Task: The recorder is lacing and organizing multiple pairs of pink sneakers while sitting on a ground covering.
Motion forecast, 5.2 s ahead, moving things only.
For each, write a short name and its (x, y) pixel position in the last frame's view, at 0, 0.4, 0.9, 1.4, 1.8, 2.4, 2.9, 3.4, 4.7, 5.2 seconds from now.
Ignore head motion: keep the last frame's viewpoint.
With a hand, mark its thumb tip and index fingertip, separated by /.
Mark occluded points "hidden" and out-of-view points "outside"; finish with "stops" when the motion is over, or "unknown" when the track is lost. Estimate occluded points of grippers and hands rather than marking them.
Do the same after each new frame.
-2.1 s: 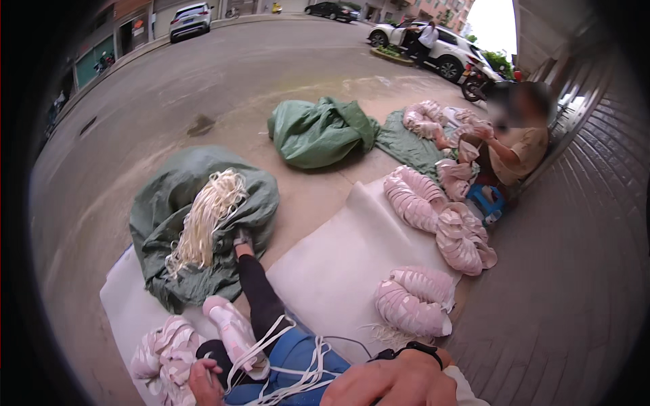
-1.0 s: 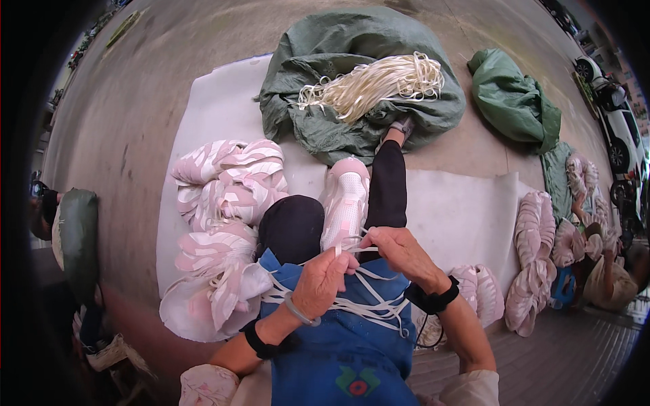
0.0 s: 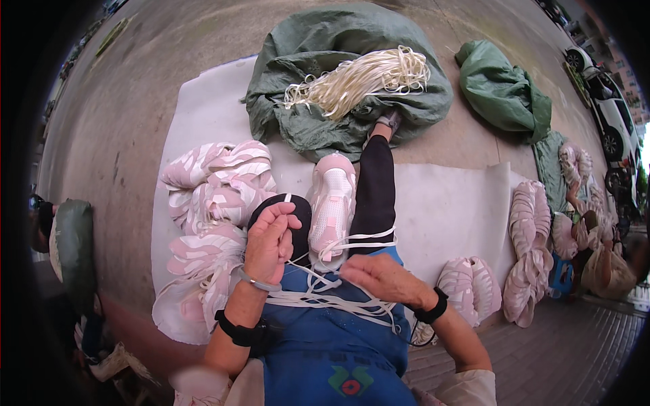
white shoelace: (345, 244) (346, 245) (345, 246) (345, 247) (348, 245) (337, 246) (335, 248) (336, 249) (336, 246) (332, 249)
left hand: (283, 218)/(291, 210) (308, 206)/(306, 199) (330, 203)/(325, 196) (332, 203)/(327, 198) (334, 200)/(329, 197) (322, 198)/(320, 197) (322, 200)/(317, 198) (323, 203)/(321, 196) (306, 197)/(304, 194) (305, 201)/(306, 197)
right hand: (349, 274)/(348, 273) (357, 202)/(355, 201) (349, 203)/(349, 199) (348, 203)/(349, 201) (352, 206)/(353, 202) (335, 202)/(336, 195) (326, 203)/(328, 198) (343, 204)/(340, 196) (339, 199)/(334, 183) (329, 211)/(327, 208)

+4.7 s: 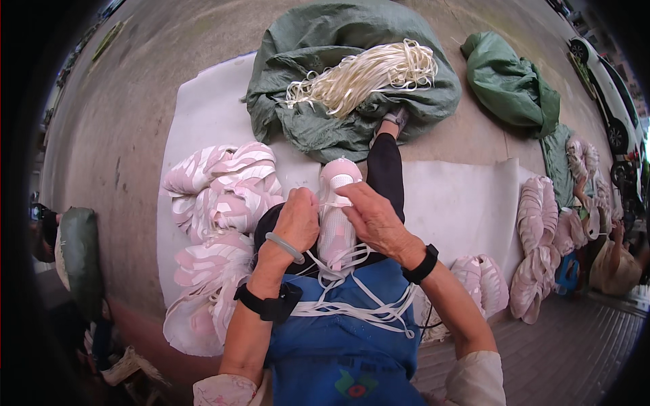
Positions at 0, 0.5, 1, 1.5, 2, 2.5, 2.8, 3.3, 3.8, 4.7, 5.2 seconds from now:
pink and white sneaker upper: (337, 215) (339, 219) (339, 216) (341, 220) (342, 221) (342, 223) (341, 221) (351, 227) (351, 227) (341, 224) (343, 222)
white shoelace: (345, 256) (341, 259) (338, 275) (353, 258) (363, 256) (373, 238) (383, 231) (356, 244) (357, 235) (372, 255) (414, 264)
left hand: (313, 205)/(310, 202) (311, 210)/(313, 204) (323, 217)/(328, 220) (321, 212)/(325, 217) (327, 215)/(329, 219) (337, 219)/(336, 221) (338, 213)/(337, 216) (336, 230)/(338, 233) (352, 243)/(353, 243) (336, 214)/(349, 195) (342, 212)/(359, 197)
right hand: (348, 209)/(341, 192) (337, 223)/(335, 218) (342, 240)/(343, 237) (353, 224)/(352, 225) (374, 211)/(364, 214) (439, 253)/(425, 256) (484, 257)/(469, 254) (378, 242)/(369, 239) (370, 232)/(360, 228) (408, 228)/(395, 235) unknown

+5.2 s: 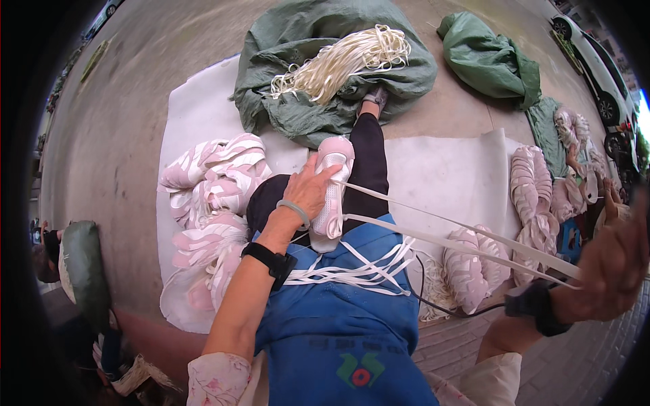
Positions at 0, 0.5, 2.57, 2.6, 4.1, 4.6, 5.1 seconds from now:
pink and white sneaker upper: (330, 191) (330, 190) (324, 182) (324, 182) (347, 402) stops
white shoelace: (391, 201) (368, 185) (356, 174) (356, 174) (435, 186) (539, 217) (532, 212)
left hand: (329, 181)/(343, 166) (322, 191)/(320, 171) (312, 207)/(308, 198) (312, 207)/(308, 198) (339, 201)/(354, 166) (404, 217)/(428, 178) (522, 303)/(514, 222)

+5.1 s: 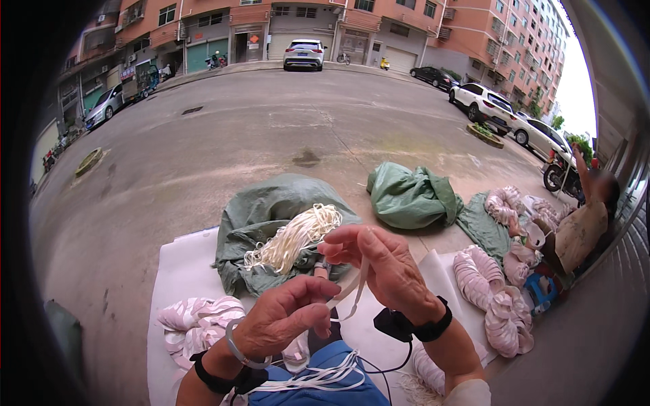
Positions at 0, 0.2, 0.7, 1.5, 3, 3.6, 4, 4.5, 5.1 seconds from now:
pink and white sneaker upper: (296, 352) (296, 352) (296, 352) (296, 352) (296, 352) (296, 352) (279, 298) (285, 302) (276, 292)
white shoelace: (355, 289) (334, 294) (310, 305) (267, 313) (283, 327) (288, 323) (288, 318) (295, 324) (293, 323)
left hand: (325, 305)/(335, 292) (322, 300)/(330, 285) (254, 280)/(268, 294) unknown
right hand: (366, 226)/(328, 233) (333, 237)/(301, 248) (375, 219)/(344, 226) (464, 168)/(438, 165) (447, 175)/(429, 148) (315, 335)/(313, 330) (293, 340)/(308, 335) (295, 339)/(306, 343) (309, 335)/(308, 332)

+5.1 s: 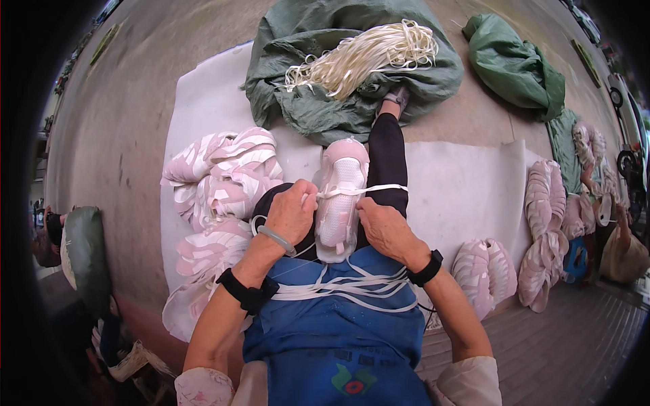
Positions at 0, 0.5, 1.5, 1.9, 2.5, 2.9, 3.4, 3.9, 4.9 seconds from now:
left hand: (314, 199)/(311, 187) (316, 210)/(315, 215) (320, 188)/(320, 191) (325, 184)/(323, 186) (325, 186)/(322, 184) (329, 190)/(325, 180) (343, 202)/(333, 191) stops
right hand: (362, 214)/(362, 207) (341, 208)/(337, 199) (365, 197)/(366, 195) (363, 197)/(365, 195) (358, 197)/(367, 191) (348, 223)/(363, 201) (367, 195)/(367, 192) (361, 195)/(366, 189) (362, 195)/(362, 199)

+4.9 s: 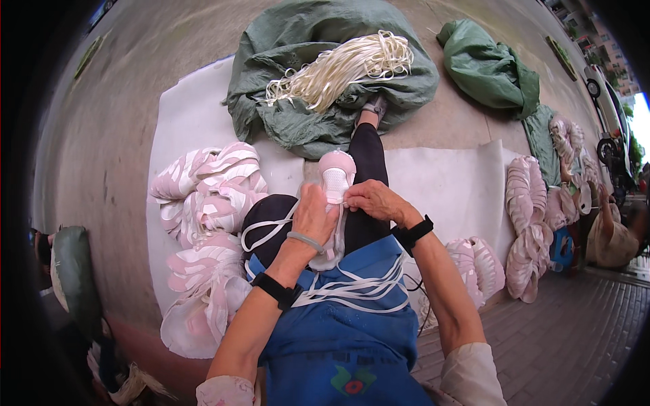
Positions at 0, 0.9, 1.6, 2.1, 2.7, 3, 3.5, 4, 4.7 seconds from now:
white shoelace: (337, 201) (343, 196) (343, 194) (339, 192) (334, 193) (335, 193) (339, 191) (323, 195) (336, 198)
left hand: (334, 209)/(321, 195) (334, 208)/(318, 200) (329, 207)/(317, 200) (329, 202)/(319, 199) (326, 205)/(318, 201) (327, 206)/(319, 201) (329, 202)/(325, 199) (318, 211)/(314, 202) (315, 214)/(312, 196)
right hand: (347, 202)/(347, 206) (349, 200)/(351, 202) (337, 219)/(344, 211) (341, 212)/(344, 204) (341, 214)/(345, 203) (339, 217)/(340, 208) (344, 216)/(348, 195) (335, 210)/(332, 202) (321, 238)/(323, 233)

